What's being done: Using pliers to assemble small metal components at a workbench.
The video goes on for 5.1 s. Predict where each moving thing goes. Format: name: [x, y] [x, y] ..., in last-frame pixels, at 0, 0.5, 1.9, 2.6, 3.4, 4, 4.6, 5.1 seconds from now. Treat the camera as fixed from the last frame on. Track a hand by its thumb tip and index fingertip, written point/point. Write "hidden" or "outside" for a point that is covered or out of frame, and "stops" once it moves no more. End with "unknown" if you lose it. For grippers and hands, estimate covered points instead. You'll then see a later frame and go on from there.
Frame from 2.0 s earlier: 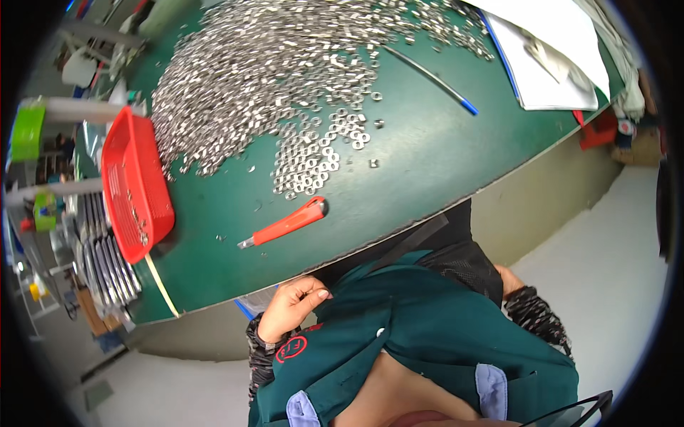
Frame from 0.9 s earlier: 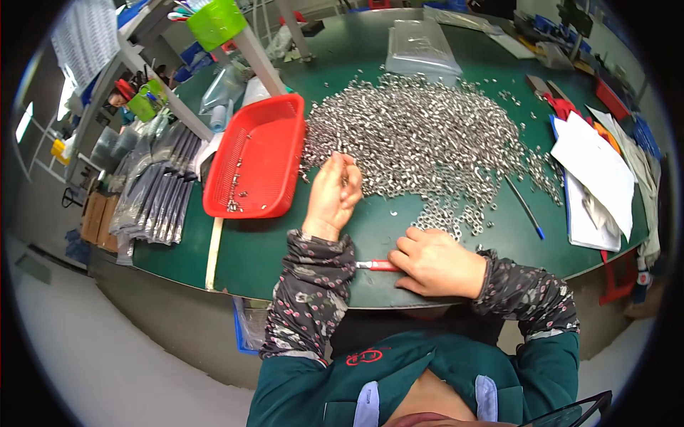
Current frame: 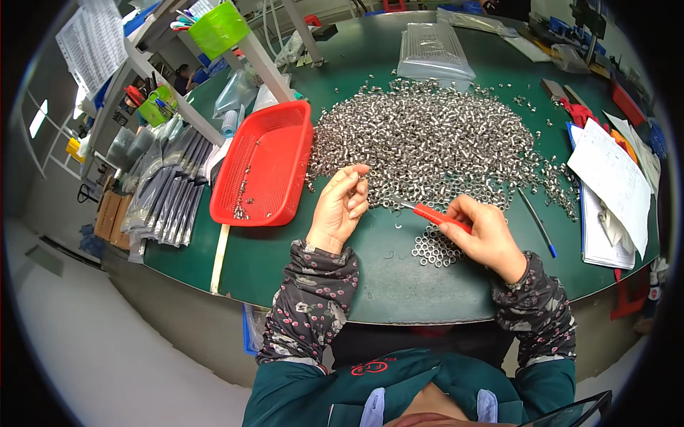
red utility knife: [438, 218] [437, 213] [444, 203] [450, 193] [449, 196] [446, 204] [439, 212] [437, 214]
small metal ring: [361, 175] [383, 190] [381, 190] hidden hidden hidden hidden hidden
small metal ring: hidden hidden hidden hidden [396, 210] [382, 194] [390, 193] [390, 195]
left hand: [352, 173]/[363, 171] [373, 186]/[383, 185] [372, 185]/[384, 186] [383, 192]/[386, 198] [394, 216]/[393, 205] [373, 192]/[378, 187] [379, 191]/[387, 187] [382, 193]/[387, 187]
right hand: [442, 231]/[451, 221] [441, 222]/[446, 211] [448, 209]/[454, 200] [454, 201]/[461, 194] [454, 203]/[459, 196] [449, 211]/[455, 203] [442, 221]/[447, 210] [440, 222]/[445, 212]

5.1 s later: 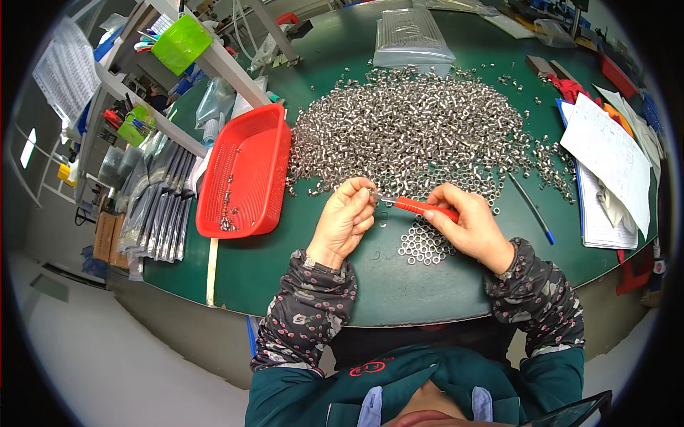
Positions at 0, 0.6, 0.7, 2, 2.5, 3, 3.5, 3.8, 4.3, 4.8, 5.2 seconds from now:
small metal ring: [373, 192] [374, 194] [374, 194] [374, 195] [373, 197] [372, 198] [372, 198] [371, 198] [374, 199] [372, 204] [374, 207]
left hand: [364, 191]/[369, 184] [365, 191]/[371, 186] [366, 191]/[372, 186] [365, 189]/[370, 192] [366, 187]/[368, 196] [365, 187]/[371, 195] [364, 186]/[371, 198] [362, 183]/[370, 201] [364, 183]/[371, 204] [367, 188]/[365, 212] [370, 192]/[367, 214]

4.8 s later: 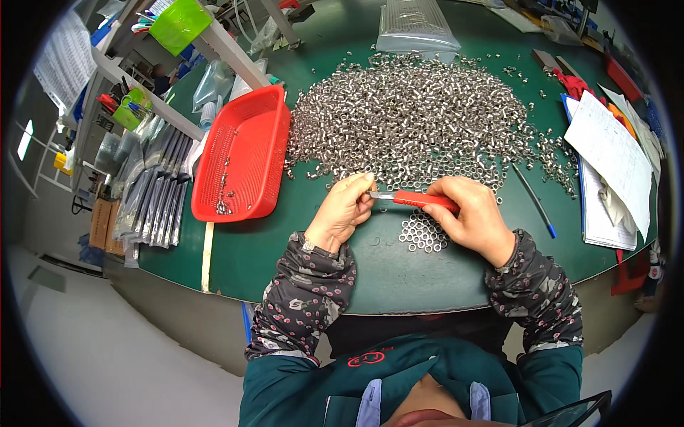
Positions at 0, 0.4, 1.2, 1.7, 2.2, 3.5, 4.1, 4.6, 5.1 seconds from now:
red utility knife: [421, 200] [421, 198] [425, 195] [426, 194] [428, 185] [426, 190] [424, 187] [424, 196] [414, 218]
small metal ring: [373, 189] [375, 192] [380, 199] [382, 200] [372, 180] [378, 180] [377, 178] [363, 171] [361, 168]
left hand: [368, 172]/[365, 197] [372, 176]/[367, 199] [382, 186]/[369, 204] [386, 188]/[370, 207] [365, 168]/[374, 185] [368, 175]/[377, 174] [366, 172]/[378, 176] [353, 163]/[366, 177] [350, 164]/[362, 168]
right hand: [427, 209]/[435, 198] [432, 208]/[437, 196] [441, 203]/[445, 192] [449, 195]/[448, 189] [443, 196]/[449, 183] [434, 198]/[442, 186] [438, 197]/[443, 184] [437, 206]/[442, 190] [428, 226]/[432, 214]

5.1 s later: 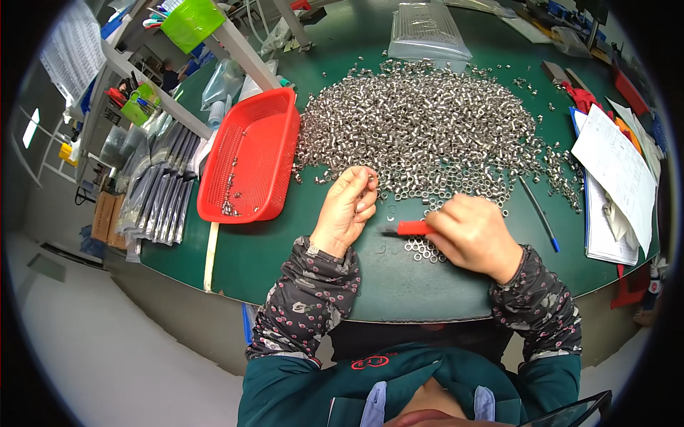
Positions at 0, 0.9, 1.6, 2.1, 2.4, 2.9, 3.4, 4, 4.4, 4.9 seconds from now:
red utility knife: [421, 227] [446, 185] [438, 200] [435, 204] [432, 202] [434, 203] [434, 206] [442, 190] [437, 201] [436, 203]
small metal ring: [370, 175] [377, 180] [382, 182] [384, 191] [384, 189] stops
left hand: [359, 170]/[371, 175] [367, 174]/[379, 183] [373, 180]/[382, 178] [378, 185]/[383, 184] [375, 182]/[379, 189] [371, 178]/[381, 188] [372, 178]/[380, 186] [371, 178]/[382, 183] [374, 180]/[381, 175] [376, 182]/[383, 177]
right hand: [434, 236]/[438, 224] [454, 197]/[459, 185] [443, 209]/[450, 198] [441, 213]/[447, 201] [440, 213]/[449, 200] [442, 213]/[449, 201] [441, 210]/[447, 203] [449, 201]/[456, 191] [442, 208]/[447, 199] [440, 210]/[447, 202]

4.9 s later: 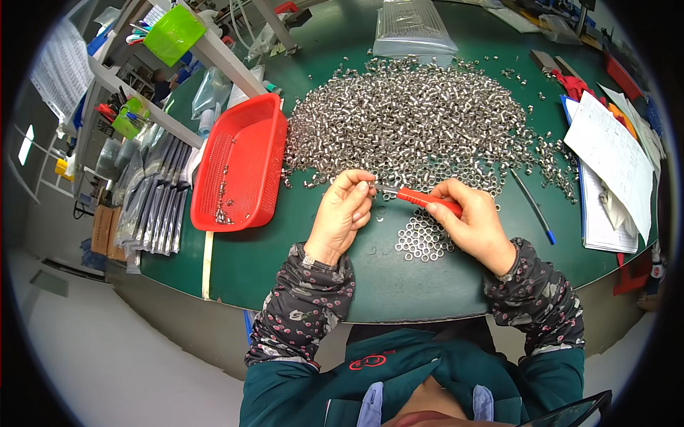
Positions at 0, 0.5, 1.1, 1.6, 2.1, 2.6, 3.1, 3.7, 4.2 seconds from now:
red utility knife: [425, 201] [429, 185] [432, 190] [428, 193] [426, 198] [429, 192] [425, 200] [419, 203] [443, 176]
left hand: [363, 183]/[370, 178] [357, 180]/[367, 178] [355, 177]/[369, 174] [356, 178]/[362, 177] [359, 182]/[367, 180] [355, 180]/[368, 180] [357, 180]/[368, 180] [358, 179]/[370, 199] [370, 194]/[370, 197]
right hand: [429, 207]/[436, 199] [438, 198]/[446, 187] [437, 201]/[445, 189] [435, 204]/[442, 192] [430, 209]/[437, 197] [435, 201]/[440, 191] [429, 208]/[436, 199] [428, 211]/[435, 198] [446, 184]/[451, 176]

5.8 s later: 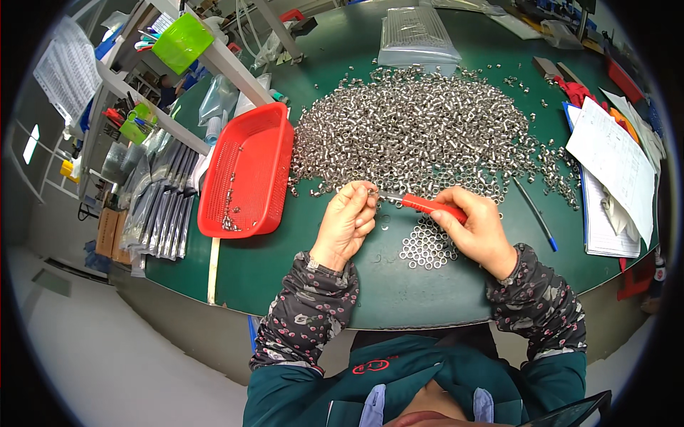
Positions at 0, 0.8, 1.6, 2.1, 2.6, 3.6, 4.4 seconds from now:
left hand: [361, 187]/[371, 188] [366, 192]/[371, 188] [367, 195]/[373, 192] [368, 197]/[373, 193] [368, 196]/[375, 195] [361, 188]/[373, 201] [366, 187]/[373, 215]

